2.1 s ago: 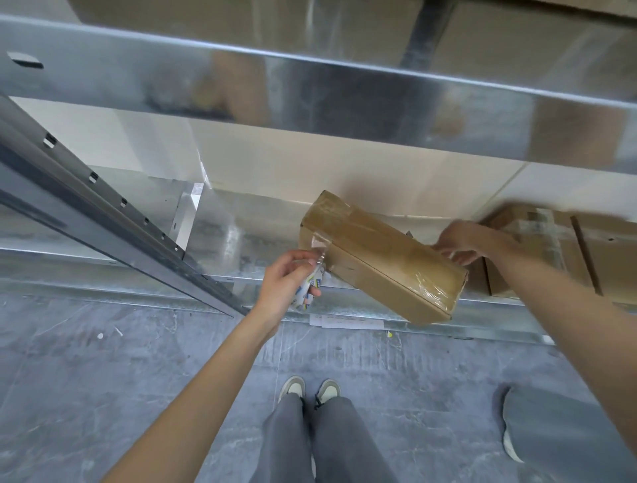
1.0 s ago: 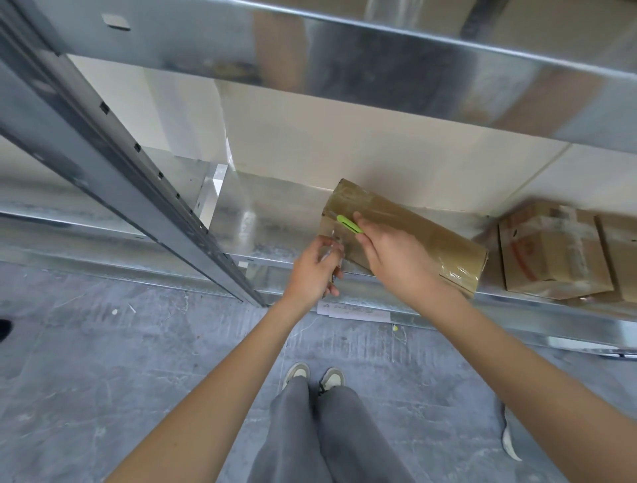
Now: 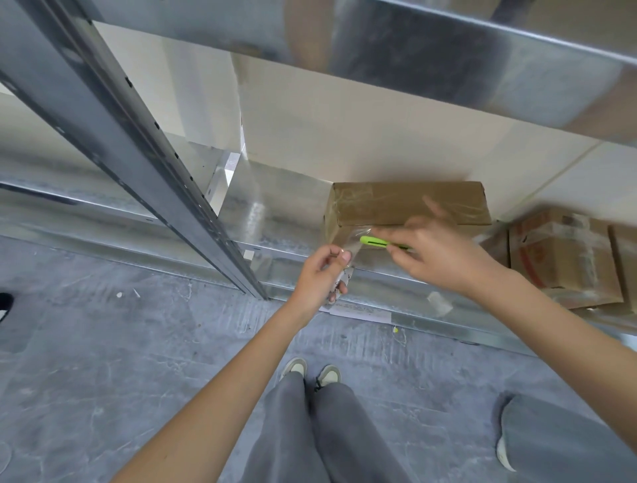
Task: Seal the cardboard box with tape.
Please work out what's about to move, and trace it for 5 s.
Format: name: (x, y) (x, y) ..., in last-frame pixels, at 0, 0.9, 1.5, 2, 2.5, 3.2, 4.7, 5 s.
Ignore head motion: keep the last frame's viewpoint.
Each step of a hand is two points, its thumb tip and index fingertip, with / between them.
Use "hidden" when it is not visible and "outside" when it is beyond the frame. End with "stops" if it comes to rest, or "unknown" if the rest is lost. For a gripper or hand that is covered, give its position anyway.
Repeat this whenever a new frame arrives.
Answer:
long brown cardboard box: (406, 210) (407, 211) (407, 208) (408, 212) (409, 212) (402, 242) (421, 232) (421, 232)
roll of clear tape: (340, 280) (350, 281) (343, 277) (301, 172) (323, 194) (316, 204) (310, 210) (318, 229)
green utility knife: (378, 242) (371, 244) (374, 250) (455, 255) (482, 247) hidden (492, 269) (492, 269)
left hand: (348, 253)/(347, 262) (354, 254)/(353, 266) (344, 253)/(345, 265) (343, 193)/(318, 154) (356, 232)/(318, 177) (341, 203)/(319, 188) (323, 214)/(320, 197) (336, 229)/(336, 212)
right hand: (390, 243)/(369, 226) (385, 244)/(385, 239) (400, 247)/(398, 250) (471, 264)/(458, 249) (491, 256)/(484, 261) (468, 220)/(470, 248) (359, 207)/(359, 188) (327, 209)/(326, 200)

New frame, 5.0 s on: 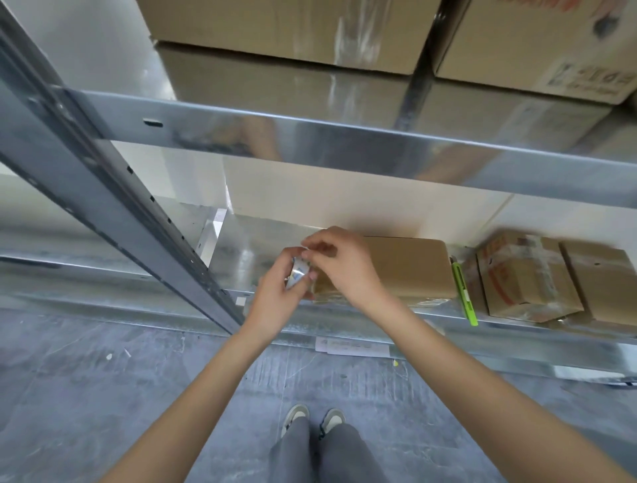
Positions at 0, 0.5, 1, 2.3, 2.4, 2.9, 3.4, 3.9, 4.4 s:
roll of clear tape: (298, 272) (307, 272) (314, 267) (243, 241) stops
left hand: (315, 270)/(314, 255) (318, 263)/(289, 240) (321, 266)/(329, 256) (257, 253)/(257, 262) (257, 256)/(259, 258) (315, 238)/(328, 234) (315, 235)/(326, 239) (306, 240)/(324, 243) (323, 238)/(324, 223)
right hand: (306, 253)/(304, 245) (320, 254)/(316, 254) (327, 250)/(326, 251) (356, 310)/(372, 245) (353, 309)/(374, 247) (305, 301)/(325, 226) (324, 333)/(325, 271) (403, 279)/(415, 255) (343, 242)/(355, 207)

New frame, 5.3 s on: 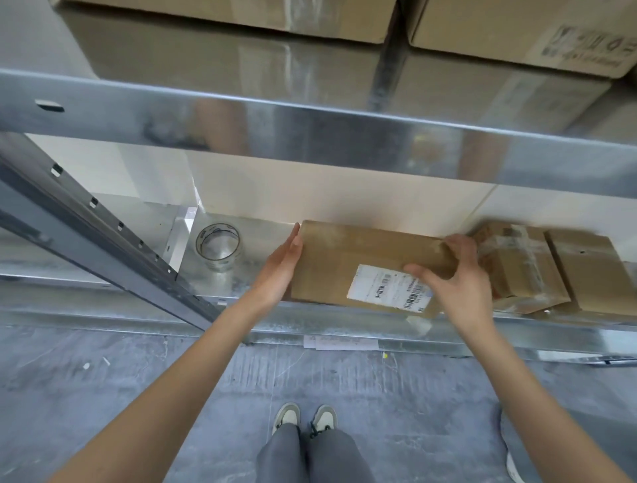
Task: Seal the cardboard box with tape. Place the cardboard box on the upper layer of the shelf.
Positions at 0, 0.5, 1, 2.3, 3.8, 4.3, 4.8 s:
long brown cardboard box: (370, 269) (359, 287) (361, 289) (377, 284) (376, 321) (556, 366) outside
left hand: (298, 230)/(300, 220) (289, 252)/(301, 251) (290, 251)/(301, 261) (300, 241)/(321, 250) (313, 288)/(325, 301) (450, 367)/(462, 364) unknown
right hand: (404, 266)/(441, 241) (355, 258)/(370, 229) (300, 341)/(307, 297) (312, 295)/(319, 250) (453, 306)/(450, 312) outside unknown

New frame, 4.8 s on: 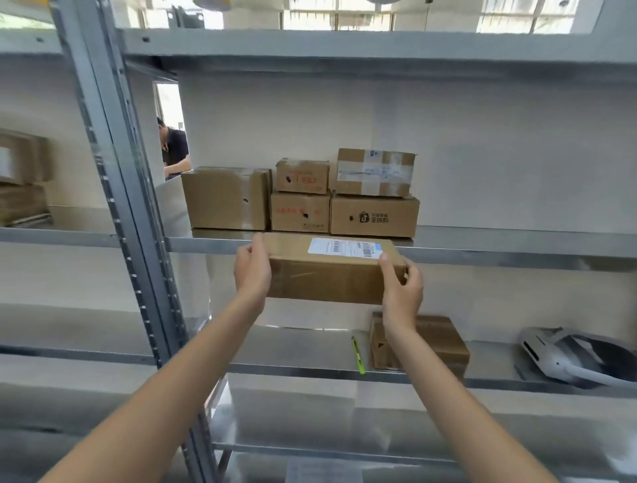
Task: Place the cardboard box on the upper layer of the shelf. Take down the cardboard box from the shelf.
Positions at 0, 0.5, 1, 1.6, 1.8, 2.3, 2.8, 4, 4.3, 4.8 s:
long brown cardboard box: (329, 267) (267, 155) (278, 138) (280, 149) (279, 149) (274, 146) (280, 147) (271, 147) hidden hidden
left hand: (256, 235)/(267, 247) (186, 109)/(191, 130) (209, 108)/(227, 120) (213, 131)/(222, 139) (210, 128)/(212, 137) (213, 148)/(215, 144) (218, 146)/(221, 142) (328, 288)/(331, 289) (354, 291)/(353, 295) (377, 304)/(378, 310)
right hand: (385, 255)/(394, 255) (321, 131)/(325, 141) (309, 109)/(321, 121) (304, 120)/(324, 130) (306, 119)/(328, 131) (302, 137)/(320, 136) (286, 149)/(304, 144) (388, 300)/(388, 308) (406, 328)/(401, 341) (402, 336)/(407, 353)

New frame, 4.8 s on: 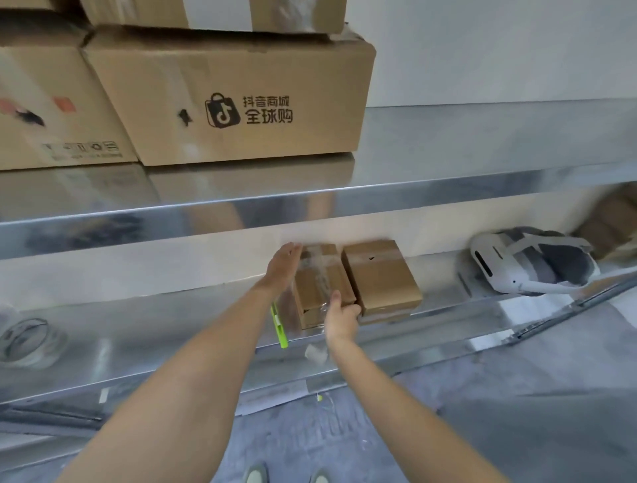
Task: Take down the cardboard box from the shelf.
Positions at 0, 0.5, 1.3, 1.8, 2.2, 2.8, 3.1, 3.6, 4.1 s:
small cardboard box with red stripe: (320, 285) (302, 283) (158, 324) (143, 313) (150, 327) (154, 319) (155, 323) (143, 317) (146, 319)
left hand: (299, 246)/(301, 249) (265, 251)/(281, 256) (118, 316)/(117, 325) (103, 291)/(100, 312) (116, 317)/(129, 303) (127, 316)/(123, 318) (132, 325)/(138, 305) (126, 315)/(110, 323) (118, 311)/(113, 311)
right hand: (338, 292)/(345, 307) (332, 289)/(332, 293) (190, 299)/(196, 312) (188, 284)/(202, 298) (189, 315)/(190, 307) (204, 308)/(206, 299) (201, 315)/(193, 300) (196, 307)/(201, 305) (199, 312)/(205, 307)

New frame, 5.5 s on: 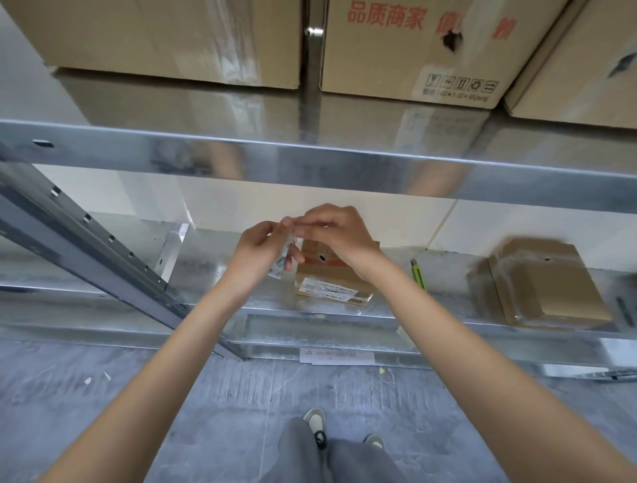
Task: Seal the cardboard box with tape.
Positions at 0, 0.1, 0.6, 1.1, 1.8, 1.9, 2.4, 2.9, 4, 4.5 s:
roll of clear tape: (285, 251) (286, 246) (303, 257) (310, 262) (313, 285) (313, 287) (311, 303) (313, 302) (309, 300) (307, 298)
left hand: (289, 217)/(295, 239) (295, 225)/(298, 234) (316, 236)/(315, 250) (316, 255)/(319, 267) (316, 285)/(319, 302) (317, 289)/(320, 301) (324, 282)/(321, 314) (318, 286)/(326, 299) (317, 288)/(313, 255) (316, 285)/(311, 256)
right hand: (295, 228)/(294, 221) (302, 223)/(300, 217) (319, 224)/(314, 231) (326, 225)/(326, 230) (336, 223)/(336, 230) (334, 229)/(334, 234) (341, 213)/(341, 218) (335, 213)/(334, 218) (343, 241)/(338, 238) (325, 251)/(332, 228)

